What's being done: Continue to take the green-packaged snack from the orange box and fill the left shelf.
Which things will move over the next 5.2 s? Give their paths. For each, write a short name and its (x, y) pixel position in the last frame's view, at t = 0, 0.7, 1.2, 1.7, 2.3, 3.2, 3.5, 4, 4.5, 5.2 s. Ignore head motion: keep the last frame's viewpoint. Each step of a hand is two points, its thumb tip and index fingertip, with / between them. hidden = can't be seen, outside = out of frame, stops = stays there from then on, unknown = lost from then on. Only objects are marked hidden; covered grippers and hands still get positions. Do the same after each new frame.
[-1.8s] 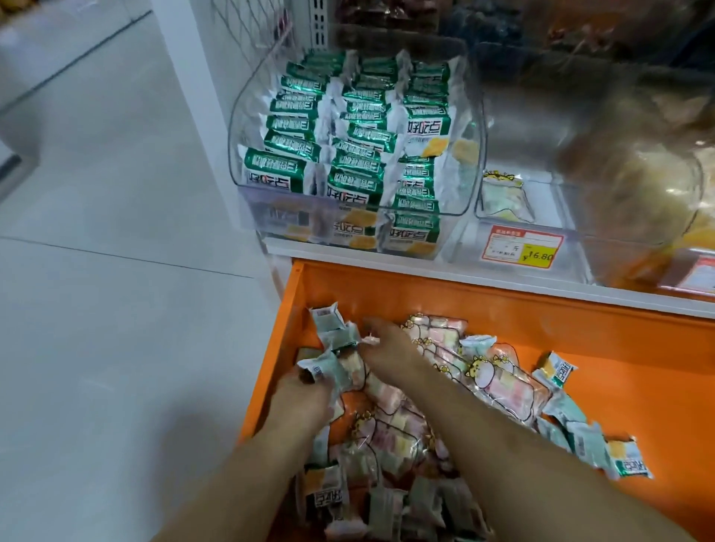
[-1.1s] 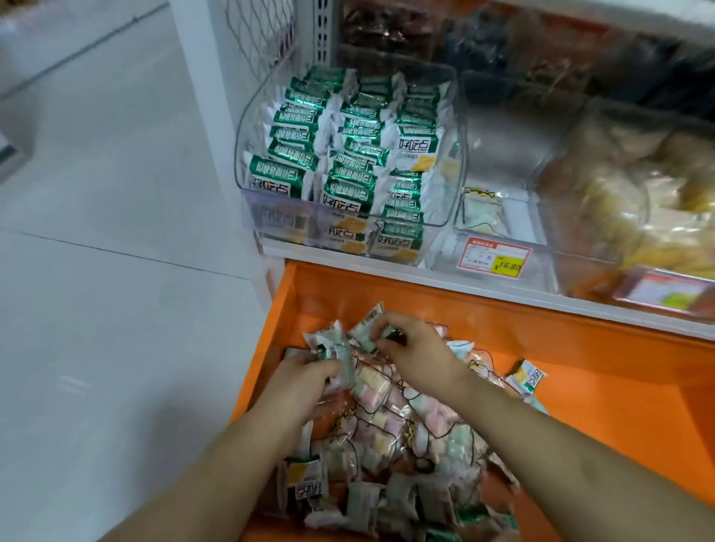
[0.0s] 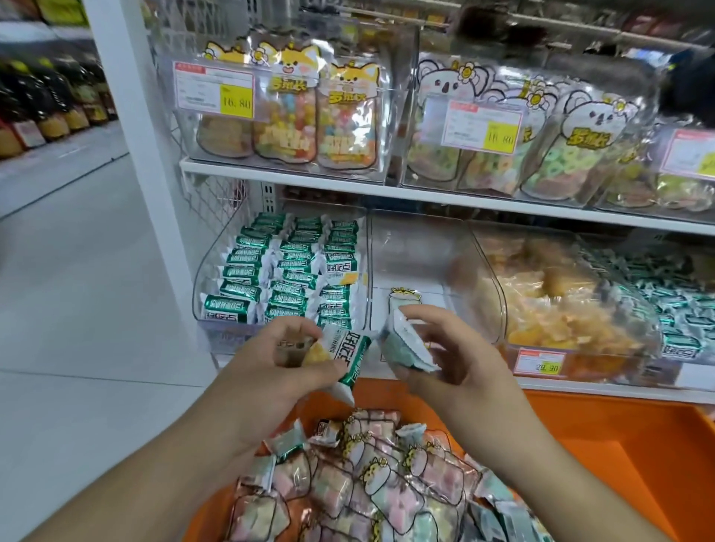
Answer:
green and white snack packet: (338, 355) (345, 362) (334, 362) (336, 368) (344, 247) (341, 259) (342, 260) (340, 264) (338, 272) (340, 273)
green and white snack packet: (404, 342) (371, 391) (396, 365) (369, 363) (344, 260) (338, 269) (339, 269) (338, 275) (336, 285) (339, 288)
left hand: (351, 367)/(328, 336) (355, 395)/(348, 362) (332, 352)/(333, 348) (349, 350)/(355, 362) (340, 268)/(337, 221) (323, 279)/(329, 240) (308, 280)/(323, 250) (323, 276)/(328, 243) (328, 277)/(329, 256) (337, 280)/(338, 254)
right hand: (398, 371)/(397, 322) (400, 411)/(370, 373) (389, 377)/(411, 366) (364, 367)/(388, 362) (343, 277)/(347, 243) (340, 274)/(332, 240) (344, 269)/(335, 238) (342, 282)/(330, 249) (349, 279)/(343, 267) (344, 281)/(342, 260)

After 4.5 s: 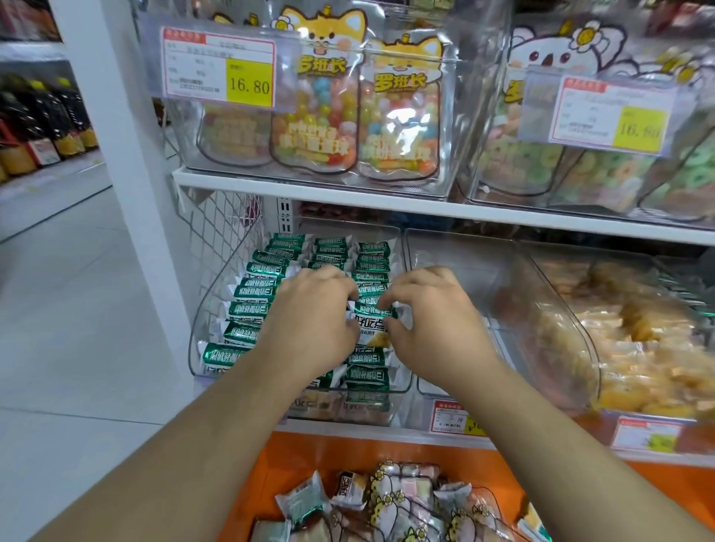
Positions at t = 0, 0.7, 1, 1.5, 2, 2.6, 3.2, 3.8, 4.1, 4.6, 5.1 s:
green and white snack packet: (303, 498) (303, 498) (303, 498) (312, 496) (319, 494) (336, 506) outside outside outside outside (402, 508)
left hand: (361, 316)/(361, 288) (372, 319)/(371, 285) (380, 318)/(383, 282) outside/(335, 539) (337, 510)/(315, 475) (343, 515)/(337, 502) outside outside outside (482, 533)/(479, 522) (488, 503)/(456, 481)
right hand: (387, 318)/(379, 303) (382, 322)/(377, 294) (396, 314)/(392, 281) outside/(383, 530) (404, 521)/(393, 510) (406, 535)/(396, 525) outside outside outside outside/(577, 536) outside/(485, 536)

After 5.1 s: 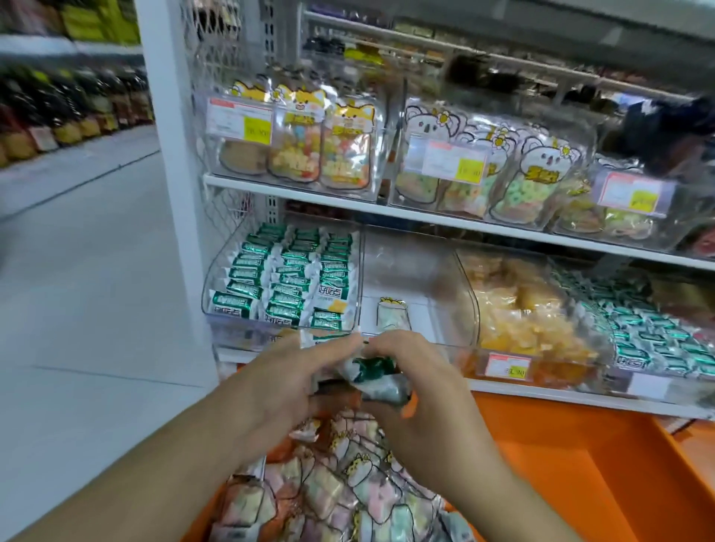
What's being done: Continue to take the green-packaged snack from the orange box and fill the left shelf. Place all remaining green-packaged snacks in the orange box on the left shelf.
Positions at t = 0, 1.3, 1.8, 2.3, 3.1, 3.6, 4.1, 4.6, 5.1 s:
green and white snack packet: (324, 349) (321, 326) (325, 323) (333, 329) (334, 318) (333, 274) (331, 284) stops
bunch of green and white snack packets: (377, 378) (369, 343) (370, 345) (365, 342) (351, 336) (334, 292) (330, 301) stops
left hand: (363, 344)/(359, 353) (351, 367)/(337, 316) (355, 353)/(345, 308) (379, 366)/(344, 312) (342, 380)/(333, 317) (337, 316)/(335, 254) (331, 320)/(321, 255) (329, 317)/(327, 262) (332, 312)/(328, 265)
right hand: (367, 408)/(360, 358) (388, 366)/(389, 319) (384, 349)/(395, 353) (371, 333)/(388, 362) (344, 361)/(358, 299) (328, 309)/(340, 261) (321, 312)/(338, 268) (330, 320)/(338, 269) (330, 320)/(337, 282)

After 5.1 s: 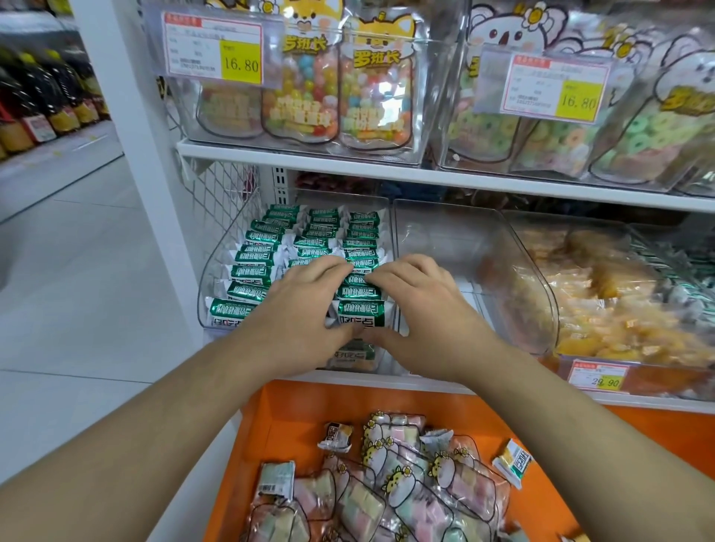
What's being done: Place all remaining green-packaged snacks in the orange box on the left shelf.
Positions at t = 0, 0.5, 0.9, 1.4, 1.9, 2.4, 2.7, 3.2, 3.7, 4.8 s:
left hand: (364, 319)/(355, 255) (355, 307)/(353, 263) (355, 310)/(354, 267) (343, 305)/(340, 260) (310, 302)/(307, 260) (308, 306)/(295, 258) (307, 302)/(299, 258) (284, 332)/(262, 268) (329, 539)/(309, 454) outside/(349, 535)
right hand: (363, 329)/(368, 277) (380, 312)/(373, 281) (387, 312)/(379, 293) (376, 310)/(368, 286) (378, 309)/(366, 286) (377, 315)/(369, 290) (378, 313)/(368, 286) (396, 348)/(391, 305) (427, 501)/(425, 443) outside

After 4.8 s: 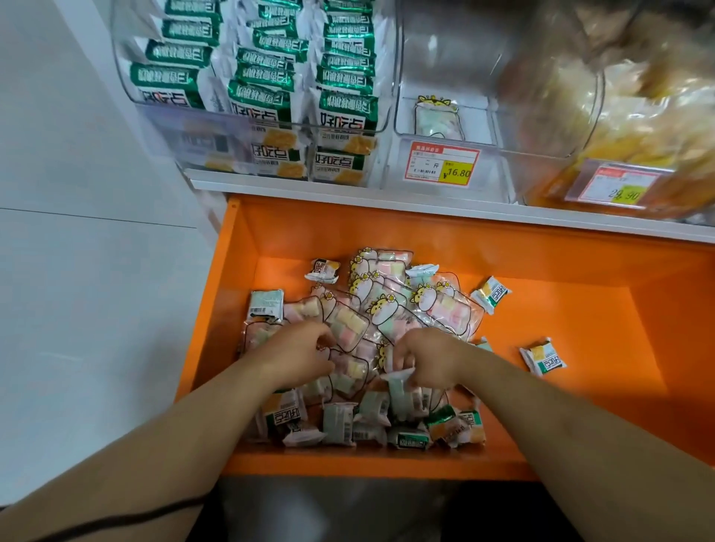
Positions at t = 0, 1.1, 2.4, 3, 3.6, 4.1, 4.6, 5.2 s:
green and white snack packet: hidden (328, 338) (335, 186) (364, 180) (292, 44) outside outside outside
green and white snack packet: (400, 391) (372, 393) (408, 188) (372, 217) (294, 1) outside outside outside
left hand: (335, 364)/(335, 340) (330, 357)/(318, 324) (354, 254)/(364, 137) (370, 203)/(357, 153) (276, 23)/outside (204, 15)/outside (221, 69)/(220, 44) (218, 68)/(219, 41)
right hand: (405, 390)/(398, 373) (383, 407)/(359, 382) (431, 211)/(417, 157) (403, 158)/(391, 135) (293, 68)/(315, 19) outside outside outside

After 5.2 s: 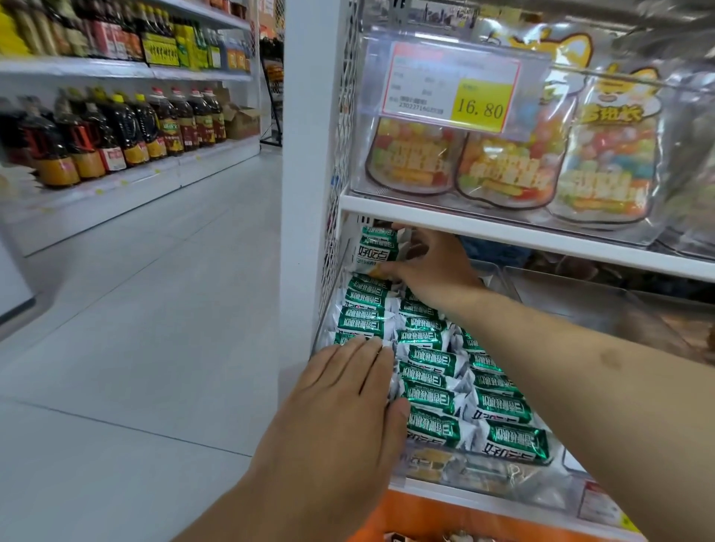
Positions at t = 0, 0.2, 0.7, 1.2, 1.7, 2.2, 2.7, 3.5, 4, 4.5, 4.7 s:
left hand: (396, 397)/(385, 359) (396, 399)/(384, 358) (395, 398)/(383, 359) (397, 398)/(385, 362) (410, 392)/(402, 328) outside/(543, 465) outside outside outside outside outside
right hand: (376, 266)/(394, 248) (373, 269)/(392, 243) (375, 269)/(392, 241) (377, 256)/(392, 242) (384, 257)/(406, 241) (596, 483)/(584, 441) outside outside outside outside outside

